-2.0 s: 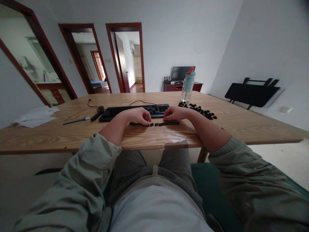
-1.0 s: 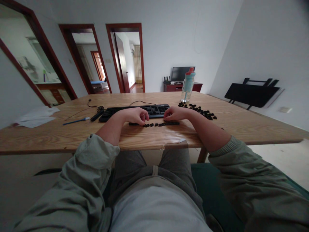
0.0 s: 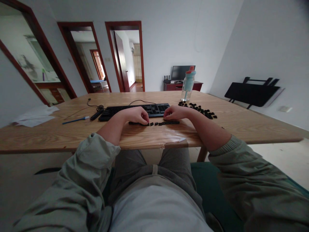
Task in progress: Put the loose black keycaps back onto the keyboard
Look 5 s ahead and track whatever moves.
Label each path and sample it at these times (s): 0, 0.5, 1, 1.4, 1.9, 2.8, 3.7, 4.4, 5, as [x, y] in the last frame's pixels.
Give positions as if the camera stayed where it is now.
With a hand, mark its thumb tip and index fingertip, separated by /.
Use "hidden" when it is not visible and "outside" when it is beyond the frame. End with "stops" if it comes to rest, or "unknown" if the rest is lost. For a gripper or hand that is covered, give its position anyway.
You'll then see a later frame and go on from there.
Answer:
left hand: [146, 125]/[148, 124] [141, 123]/[139, 121] [141, 123]/[140, 123] [140, 122]/[142, 122] [142, 122]/[142, 122] [143, 121]/[143, 120] [151, 124]/[152, 124] [156, 123]/[158, 124] [155, 124]/[155, 124]

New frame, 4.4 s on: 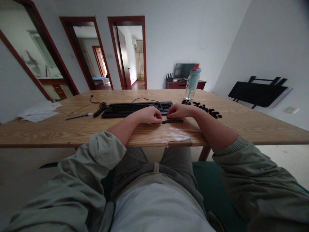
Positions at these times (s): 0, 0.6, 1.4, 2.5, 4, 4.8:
black keycap: hidden hidden [164, 110] [164, 108] [165, 116] [163, 120]
left hand: [159, 122]/[160, 122] [158, 122]/[158, 122] [160, 112]/[163, 109] [163, 111]/[164, 108] [162, 122]/[163, 123] [160, 122]/[161, 123]
right hand: [169, 118]/[168, 119] [169, 118]/[168, 118] [163, 110]/[165, 113] [166, 109]/[165, 108] [167, 118]/[166, 117] [166, 121]/[166, 121]

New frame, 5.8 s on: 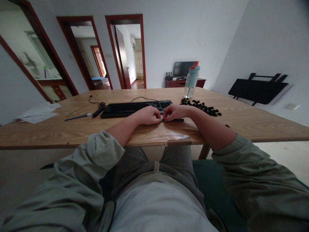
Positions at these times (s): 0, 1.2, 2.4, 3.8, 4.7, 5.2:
left hand: [159, 120]/[159, 121] [161, 120]/[161, 121] [155, 111]/[153, 113] stops
right hand: [167, 121]/[166, 120] [167, 122]/[166, 121] [206, 98]/[206, 99] [193, 98]/[193, 100] [210, 95]/[209, 94] [203, 105]/[201, 101]

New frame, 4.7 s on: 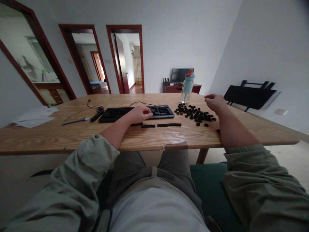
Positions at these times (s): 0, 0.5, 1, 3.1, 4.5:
left hand: [152, 115]/[151, 118] [152, 116]/[150, 118] [153, 116]/[151, 118] [154, 116]/[152, 118] [136, 105]/[134, 107]
right hand: [205, 101]/[204, 99] [199, 110]/[198, 106] unknown

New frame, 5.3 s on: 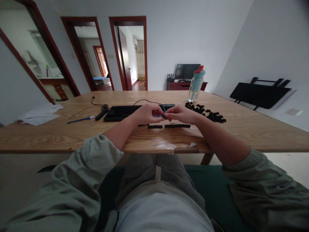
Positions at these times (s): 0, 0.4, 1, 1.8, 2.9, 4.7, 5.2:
black keycap: [164, 115] [163, 115] [163, 114] [166, 116] [161, 124] [162, 127] [162, 127]
left hand: [163, 120]/[162, 117] [163, 118]/[165, 116] [164, 114]/[162, 113] [161, 125]/[160, 124] [157, 127]/[157, 126] unknown
right hand: [165, 116]/[168, 122] [164, 117]/[164, 120] [163, 118]/[162, 119] [168, 119]/[167, 118] [163, 125]/[161, 125] [179, 110]/[178, 110] [179, 113]/[176, 113]

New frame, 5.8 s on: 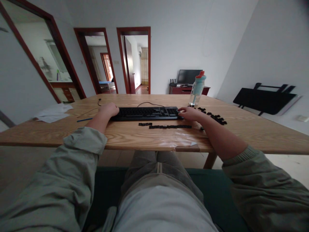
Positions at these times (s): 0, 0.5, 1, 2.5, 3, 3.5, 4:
black keyboard: [146, 114] [149, 114] [156, 113] stops
left hand: [119, 110]/[116, 110] [124, 110]/[121, 111] [130, 111]/[128, 112] [170, 105]/[173, 104] [170, 107]/[171, 106] [178, 107]/[180, 105] [188, 123]/[190, 126]
right hand: [179, 114]/[178, 112] [181, 113]/[180, 114] [186, 113]/[188, 115] [186, 114]/[188, 115] [180, 107]/[179, 106] [180, 105]/[179, 106] [184, 102]/[186, 102]

